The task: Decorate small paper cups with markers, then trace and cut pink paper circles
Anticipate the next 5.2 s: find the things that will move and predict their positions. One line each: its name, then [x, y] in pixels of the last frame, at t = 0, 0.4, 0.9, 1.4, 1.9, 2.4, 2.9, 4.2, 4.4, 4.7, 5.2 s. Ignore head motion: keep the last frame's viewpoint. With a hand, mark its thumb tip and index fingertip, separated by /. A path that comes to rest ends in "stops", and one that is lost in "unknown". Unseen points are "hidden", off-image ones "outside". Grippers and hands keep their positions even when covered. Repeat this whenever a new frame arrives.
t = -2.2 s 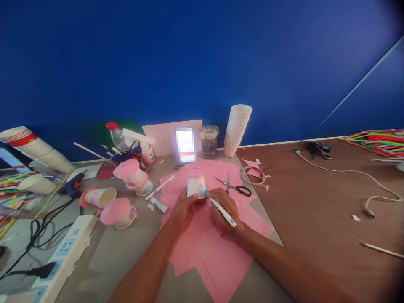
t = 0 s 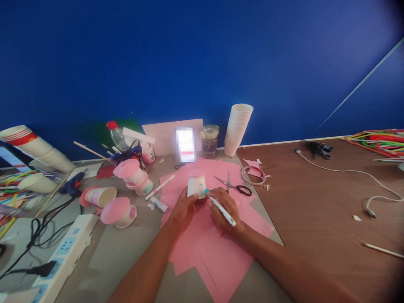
left hand: [199, 193]/[200, 183] [199, 193]/[200, 185] [199, 193]/[199, 183] [199, 193]/[198, 182] [198, 194]/[199, 184] [197, 193]/[199, 187] [197, 192]/[199, 187] [193, 193]/[200, 192] [196, 196]/[200, 191] stops

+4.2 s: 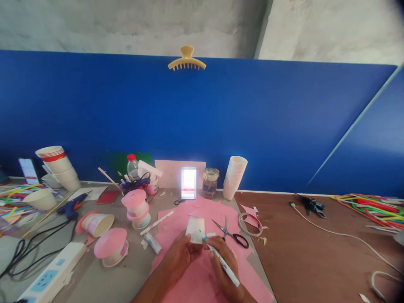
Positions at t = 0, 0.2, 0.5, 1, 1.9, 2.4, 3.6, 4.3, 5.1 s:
white marker with blue tip: [222, 262] [219, 262] [222, 260] [224, 254] stops
left hand: [192, 234]/[199, 234] [195, 237]/[199, 233] [198, 240]/[199, 233] [200, 239]/[200, 230] stops
right hand: [211, 252]/[205, 243] [211, 253]/[206, 244] [212, 250]/[207, 243] [215, 245]/[210, 239] [214, 244]/[208, 239] [214, 244]/[211, 237] [212, 244]/[209, 239] stops

